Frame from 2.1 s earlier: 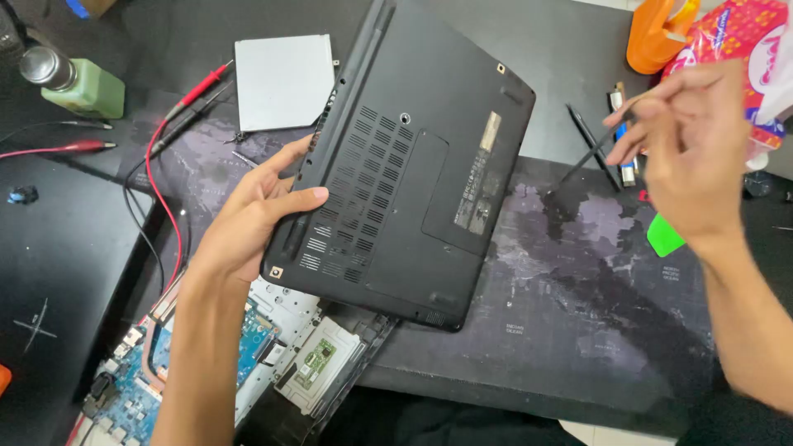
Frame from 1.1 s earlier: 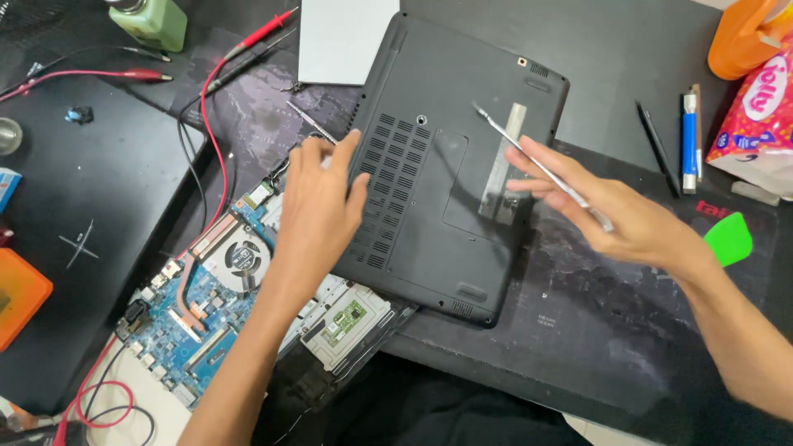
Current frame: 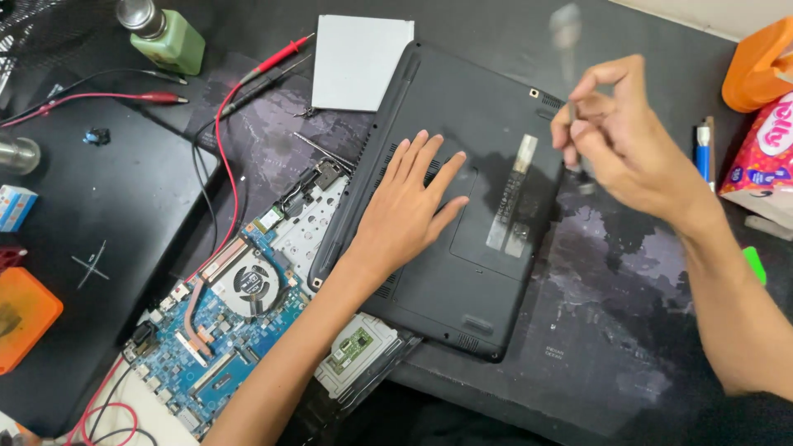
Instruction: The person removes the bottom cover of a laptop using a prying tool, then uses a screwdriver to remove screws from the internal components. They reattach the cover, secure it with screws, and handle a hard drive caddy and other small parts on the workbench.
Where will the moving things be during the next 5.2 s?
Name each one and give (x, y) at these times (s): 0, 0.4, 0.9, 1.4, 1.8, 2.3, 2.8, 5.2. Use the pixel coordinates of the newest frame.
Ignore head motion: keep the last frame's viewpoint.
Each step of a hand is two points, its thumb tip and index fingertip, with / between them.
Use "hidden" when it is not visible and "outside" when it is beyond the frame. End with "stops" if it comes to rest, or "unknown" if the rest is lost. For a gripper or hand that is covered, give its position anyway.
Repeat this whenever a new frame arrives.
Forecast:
black laptop bottom cover: (444, 198) (450, 194) (448, 195) (443, 197) (460, 201) (473, 205) (473, 205) hidden
black L-shaped access panel: (446, 285) (446, 285) (446, 285) (451, 286) (447, 264) (458, 255) (506, 224) (422, 287)
metal prying tool: (574, 99) (573, 134) (563, 137) (533, 159) (527, 166) (672, 138) (713, 168) hidden
left hand: (464, 201)/(458, 153) (467, 199)/(462, 151) (467, 199)/(461, 151) (476, 206)/(453, 146) (460, 183)/(440, 144) (455, 168)/(441, 128) (499, 123)/(487, 95) (188, 262)/(170, 229)
right hand: (581, 127)/(584, 93) (566, 162)/(532, 143) (540, 165)/(516, 152) (507, 167)/(494, 163) (517, 168)/(507, 159) (684, 135)/(678, 135) (635, 166)/(654, 101) unknown

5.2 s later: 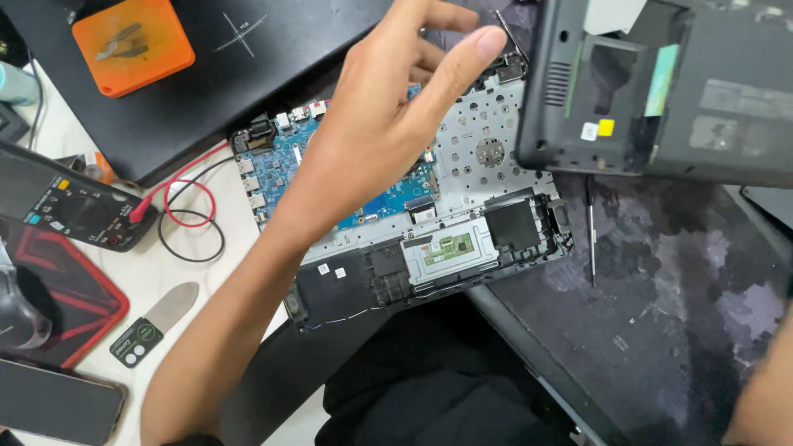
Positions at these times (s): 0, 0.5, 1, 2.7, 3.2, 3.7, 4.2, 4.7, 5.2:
black laptop bottom cover: hidden (507, 95) (493, 78) (673, 44) stops
metal tweezers: (511, 35) hidden hidden hidden (493, 152) (507, 189) (487, 189) (464, 199) (463, 200)
left hand: (486, 50)/(456, 11) (326, 91)/(282, 3) (308, 128)/(275, 51) unknown

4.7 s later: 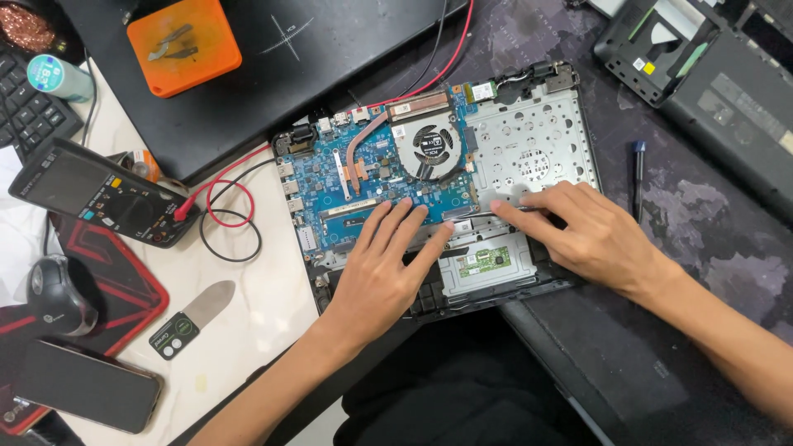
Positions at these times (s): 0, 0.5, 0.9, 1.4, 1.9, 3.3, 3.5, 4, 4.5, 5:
metal tweezers: (498, 213) (497, 214) (497, 215) (497, 210) (538, 193) (526, 216) (526, 217) (526, 214) (522, 211) (539, 213)
left hand: (414, 256)/(446, 221) (416, 256)/(450, 221) (414, 257)/(451, 223) (417, 261)/(455, 224) (455, 267)/(449, 219) (453, 261)/(447, 217) (452, 261)/(447, 217) (449, 253)/(445, 215) (424, 238)/(433, 213) (426, 237)/(435, 213)
right hand: (543, 229)/(499, 204) (546, 231)/(499, 207) (543, 231)/(499, 206) (539, 227)/(497, 202) (565, 219)/(526, 189) (506, 219)/(510, 206) (506, 221)/(509, 208) (507, 216)/(505, 206) (504, 214)/(506, 205) (532, 208)/(533, 197)

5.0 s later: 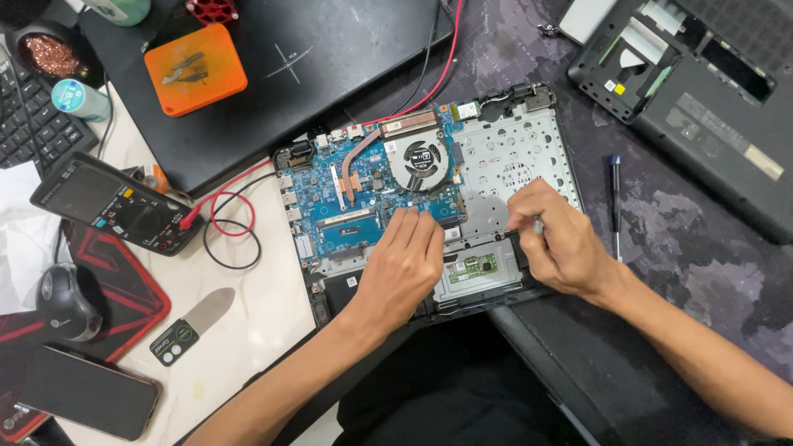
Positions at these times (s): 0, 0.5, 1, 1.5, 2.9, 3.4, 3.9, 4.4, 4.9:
black laptop bottom cover: (725, 89) (725, 89) (725, 89) (725, 89) (732, 99) (564, 130) (450, 205) (436, 207) (442, 205)
metal tweezers: (527, 228) (470, 254) (472, 253) (730, 126) (705, 210) stops
left hand: (420, 252)/(427, 229) (422, 253)/(431, 226) (422, 256)/(431, 230) (473, 201)/(472, 193) (609, 38)/(586, 7) (422, 179)/(389, 136) (305, 286)/(265, 245) stops
right hand: (517, 222)/(517, 212) (487, 243)/(473, 223) (481, 241)/(470, 223) (595, 171)/(597, 156) unknown

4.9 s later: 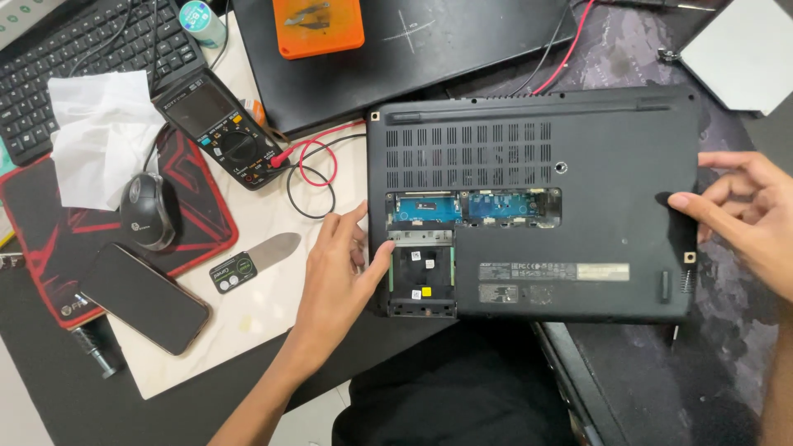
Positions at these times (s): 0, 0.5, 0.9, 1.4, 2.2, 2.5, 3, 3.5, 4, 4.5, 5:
black laptop bottom cover: (533, 207) (520, 209) (534, 215) (526, 205) (552, 212) (562, 216) (539, 210) (549, 221) (561, 213) (554, 182) (547, 190)
laptop chassis with blue motherboard: (518, 208) (518, 208) (502, 209) (482, 198) (497, 202) (504, 205) (504, 206) (527, 207) (562, 203) (561, 176) (539, 187)
metal tweezers: outside outside outside outside (766, 191) outside (759, 135) stops
left hand: (391, 247)/(366, 200) (391, 226)/(362, 173) (388, 197)/(367, 163) (376, 204)/(374, 172) (409, 201)/(372, 153) (424, 202)/(385, 144) (380, 189)/(359, 157) (416, 167)/(426, 147) (437, 163)/(432, 141) (408, 98)/(409, 91) (427, 90)/(402, 48)
right hand: (681, 203)/(703, 171) (657, 205)/(673, 180) (658, 209)/(686, 182) (731, 219)/(746, 197) (719, 215)/(724, 190) (775, 177)/(775, 161) (648, 227)/(690, 183) (680, 218)/(692, 192) (673, 178)/(667, 184) (696, 157)/(694, 167) (682, 164)/(684, 141)

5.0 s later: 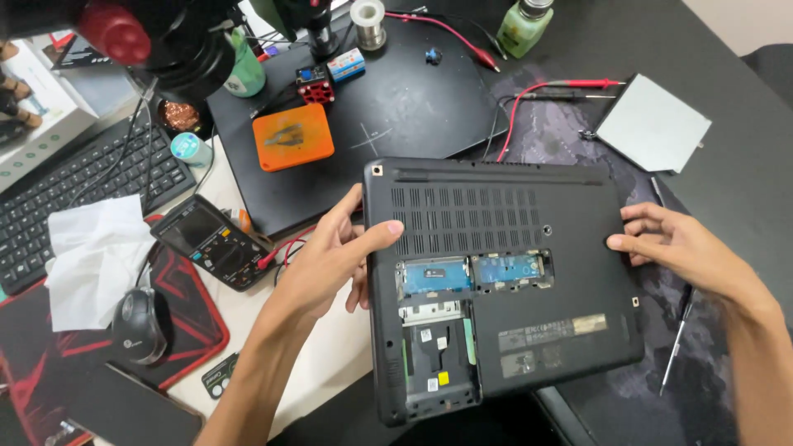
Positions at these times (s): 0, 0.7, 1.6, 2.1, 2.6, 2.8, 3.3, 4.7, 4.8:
black laptop bottom cover: (508, 279) (537, 247) (559, 283) (575, 316) (576, 305) (573, 299) (543, 274) (493, 317) (491, 313)
laptop chassis with blue motherboard: (503, 271) (514, 268) (544, 262) (568, 297) (560, 283) (557, 277) (531, 260) (480, 311) (477, 307)
left hand: (390, 219)/(366, 180) (356, 255)/(342, 192) (538, 300)/(486, 257) (535, 295)/(491, 251) (541, 297)/(485, 257) (547, 302)/(491, 257) (530, 292)/(469, 250) (356, 362)/(354, 378) (354, 357)/(354, 375)
right hand: (616, 239)/(613, 218) (680, 232)/(696, 197) (693, 270)/(756, 213) (548, 276)/(611, 255) (680, 209)/(671, 228) outside/(763, 236) outside/(720, 222) (619, 292)/(598, 297) (614, 291)/(593, 293)

